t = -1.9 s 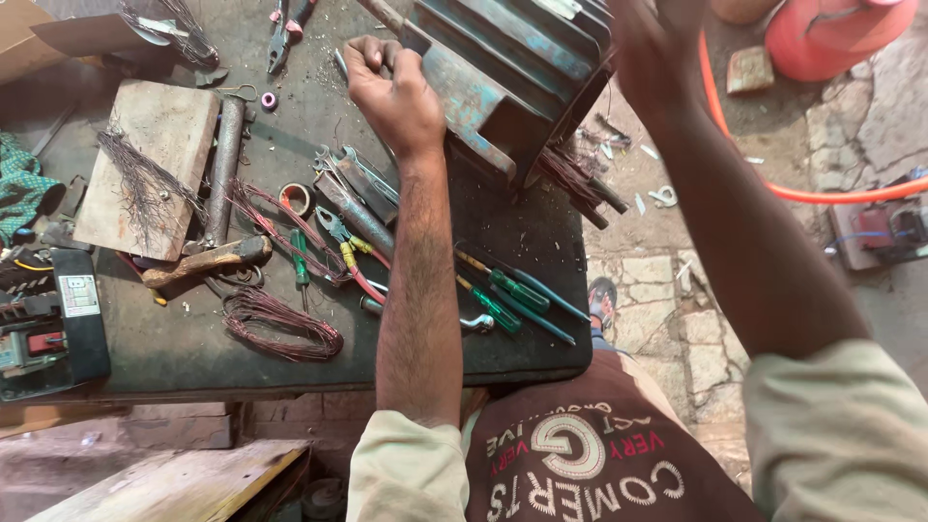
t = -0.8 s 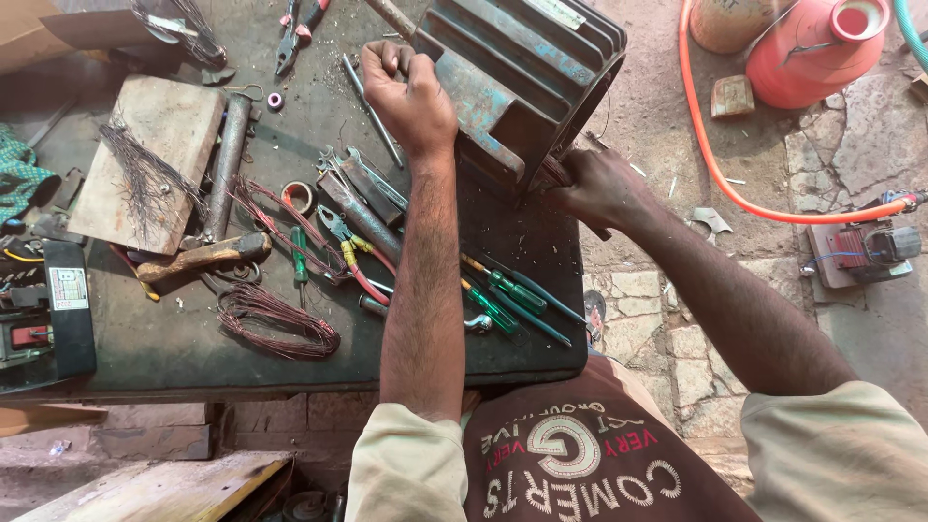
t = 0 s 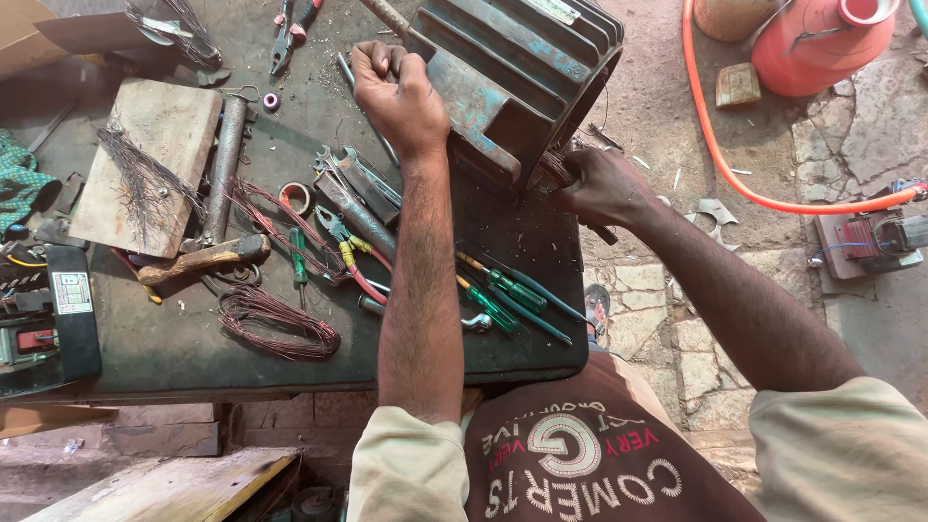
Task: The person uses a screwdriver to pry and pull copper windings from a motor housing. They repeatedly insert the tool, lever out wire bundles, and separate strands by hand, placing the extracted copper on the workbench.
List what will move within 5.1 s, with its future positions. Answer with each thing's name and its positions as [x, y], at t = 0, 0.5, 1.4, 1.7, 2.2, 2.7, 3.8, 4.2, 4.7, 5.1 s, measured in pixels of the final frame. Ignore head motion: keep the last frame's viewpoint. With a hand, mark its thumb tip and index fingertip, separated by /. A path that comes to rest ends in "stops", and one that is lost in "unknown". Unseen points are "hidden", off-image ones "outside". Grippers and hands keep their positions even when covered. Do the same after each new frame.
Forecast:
blue finned motor housing: [516, 81] [513, 84] [513, 84] [507, 87] [509, 89] [506, 88] [501, 89] stops
long forked steel rod: [596, 223] [600, 228] [602, 234] [597, 235] [597, 237] [598, 239] [598, 243] [601, 246] stops
left hand: [408, 60]/[395, 61] [406, 64]/[394, 67] [404, 68]/[388, 72] [400, 64]/[384, 71] [402, 69]/[387, 77] [401, 69]/[383, 76] [394, 68]/[380, 75] stops
right hand: [566, 190]/[579, 194] [566, 198]/[588, 195] [567, 198]/[579, 199] [568, 201]/[580, 204] [565, 203]/[579, 206] [565, 205]/[581, 208] [567, 208]/[577, 214] [563, 209]/[573, 219] stops

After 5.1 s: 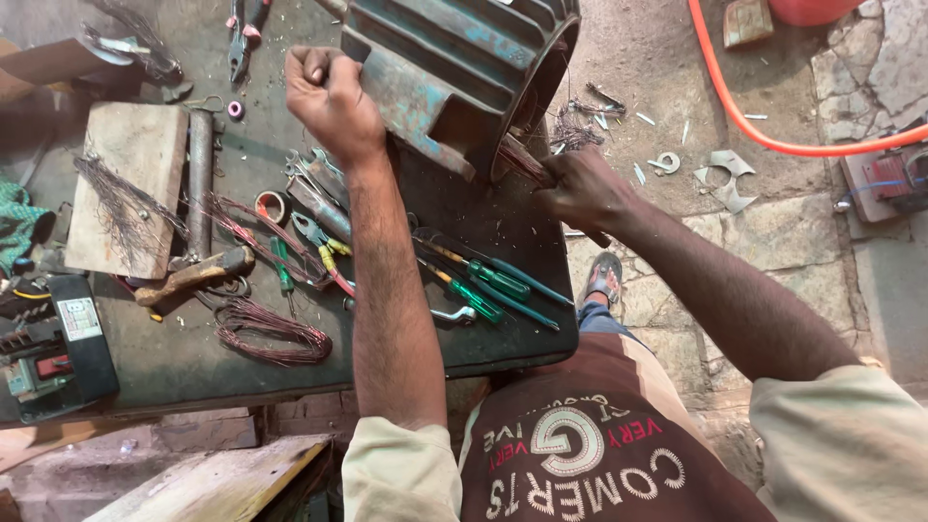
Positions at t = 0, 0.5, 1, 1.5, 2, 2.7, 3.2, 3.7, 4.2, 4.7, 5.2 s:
blue finned motor housing: [458, 70] [454, 69] [450, 74] [447, 78] [437, 83] [435, 89] [432, 93] [433, 97] [432, 102] [425, 107] [425, 110]
left hand: [342, 62]/[327, 76] [339, 63]/[322, 72] [341, 64]/[323, 77] [340, 68]/[326, 80] [334, 64]/[321, 71] [332, 70]/[317, 81] [332, 71]/[317, 82] [331, 73]/[315, 82] [333, 73]/[318, 82] [327, 79]/[306, 84] [328, 80]/[306, 86]
right hand: [547, 190]/[558, 199] [547, 193]/[562, 200] [546, 193]/[556, 204] [552, 196]/[565, 201] [556, 188]/[579, 196] [560, 190]/[572, 202] [558, 191]/[572, 200] [560, 194]/[572, 201] [565, 193]/[568, 202] [558, 201]/[575, 201] [565, 201]/[573, 202]

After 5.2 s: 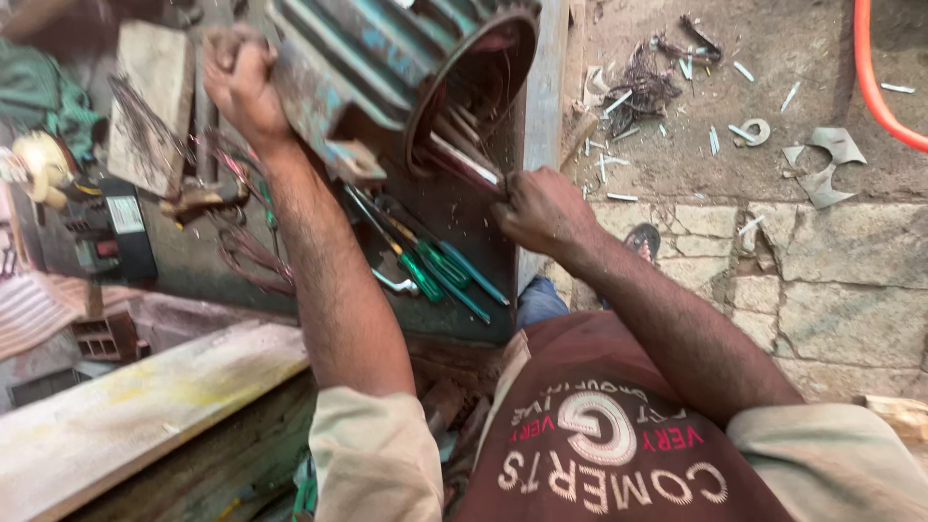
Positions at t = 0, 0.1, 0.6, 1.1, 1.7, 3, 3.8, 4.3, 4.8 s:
thick U-shaped copper wire bundle: [473, 170] [472, 166] [473, 173] [477, 176] [475, 174] [505, 172] [535, 215] [540, 219] [544, 227]
long forked steel rod: hidden hidden hidden hidden hidden [455, 137] [492, 114] [484, 108] [510, 117]
left hand: [260, 50]/[232, 59] [257, 50]/[230, 59] [255, 45]/[236, 54] [259, 49]/[239, 55] [263, 43]/[247, 54] [451, 201]/[444, 197] [520, 211]/[523, 202] [536, 183]/[521, 195] [519, 188]/[520, 188]
right hand: [497, 205]/[512, 204] [498, 203]/[516, 206] [509, 210]/[519, 216] [511, 213]/[519, 220] [501, 212]/[518, 225] [514, 179]/[536, 208] [558, 183]/[537, 198] [551, 199]/[534, 204] [552, 191]/[535, 202]

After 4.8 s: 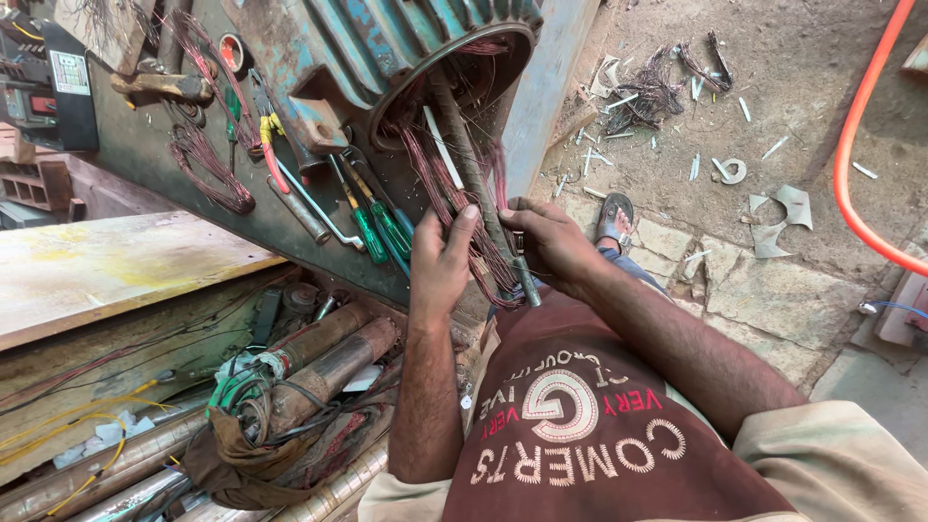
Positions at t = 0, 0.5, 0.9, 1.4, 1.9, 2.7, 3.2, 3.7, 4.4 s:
thick U-shaped copper wire bundle: [490, 246] [493, 245] [509, 275] [507, 263] [502, 276] [527, 306] [590, 281] [638, 274] [717, 268]
thin copper wire bundle: [425, 174] [419, 171] [415, 171] [416, 174] [412, 171] [438, 178] [452, 185] stops
long forked steel rod: [464, 152] [459, 149] [453, 134] stops
left hand: [471, 208]/[476, 204] [465, 210]/[473, 202] [463, 217]/[466, 205] [462, 216]/[465, 210] [462, 223]/[461, 211] [461, 242]/[477, 214] [491, 242]/[504, 220] [513, 240]/[509, 216] [504, 244]/[497, 222]
right hand: [508, 212]/[491, 216] [505, 201]/[484, 207] [553, 210]/[540, 217] [491, 174]/[491, 168] [545, 167]/[529, 164] [549, 208]/[544, 205] [637, 179]/[629, 176] [716, 165]/[711, 155] [837, 157]/[839, 153]

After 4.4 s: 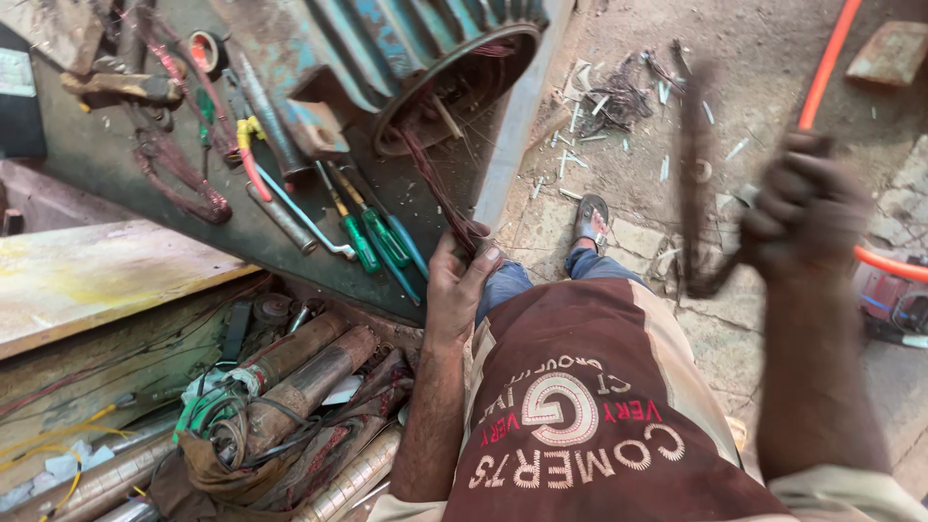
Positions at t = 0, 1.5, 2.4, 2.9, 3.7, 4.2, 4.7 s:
thick U-shaped copper wire bundle: [699, 268] [492, 271] [279, 335] [369, 260] [324, 266] [349, 298] [341, 241]
thin copper wire bundle: [439, 188] hidden outside outside outside stops
left hand: [493, 253]/[485, 231] [425, 231]/[453, 224] [218, 318]/[238, 316] [275, 300]/[304, 290] [264, 295]/[302, 286] [277, 268]/[309, 273] [325, 280]/[357, 260]
right hand: [806, 160]/[807, 157] [552, 277]/[524, 202] [469, 312]/[468, 311] [420, 181]/[392, 162] [368, 244]/[348, 218] [378, 245]/[410, 292] [375, 208]/[375, 242]

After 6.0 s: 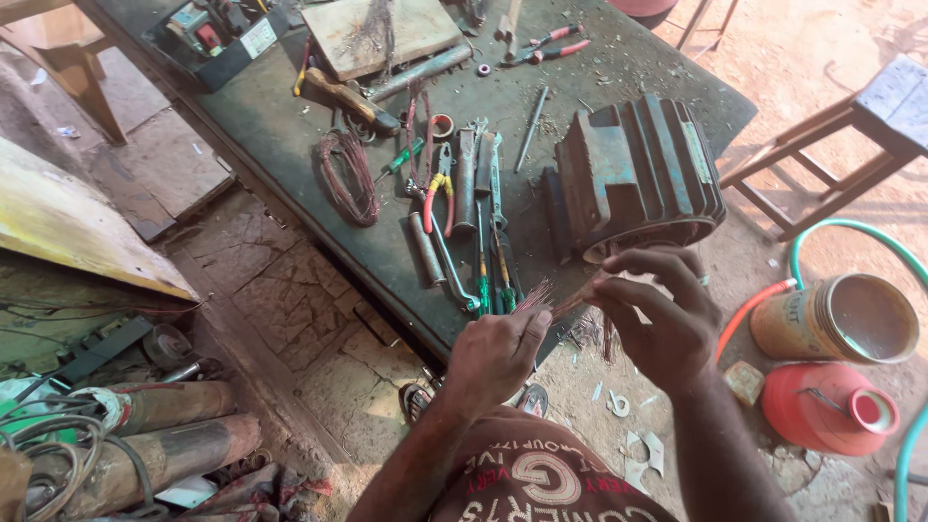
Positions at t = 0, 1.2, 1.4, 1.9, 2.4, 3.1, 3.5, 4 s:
thick U-shaped copper wire bundle: [551, 307] [533, 298] [557, 362] [545, 283] [546, 348] [559, 354] [564, 356] [564, 363]
left hand: [545, 316]/[546, 317] [525, 328]/[532, 313] [549, 387]/[555, 376] [514, 324]/[526, 308] [547, 367]/[564, 349] [545, 367]/[558, 349] stops
right hand: [590, 297]/[604, 283] [601, 345]/[605, 331] [613, 342]/[604, 328] [592, 344]/[590, 329] [581, 315]/[590, 309] [601, 365]/[565, 330] [597, 370]/[578, 332] [588, 379]/[584, 348]

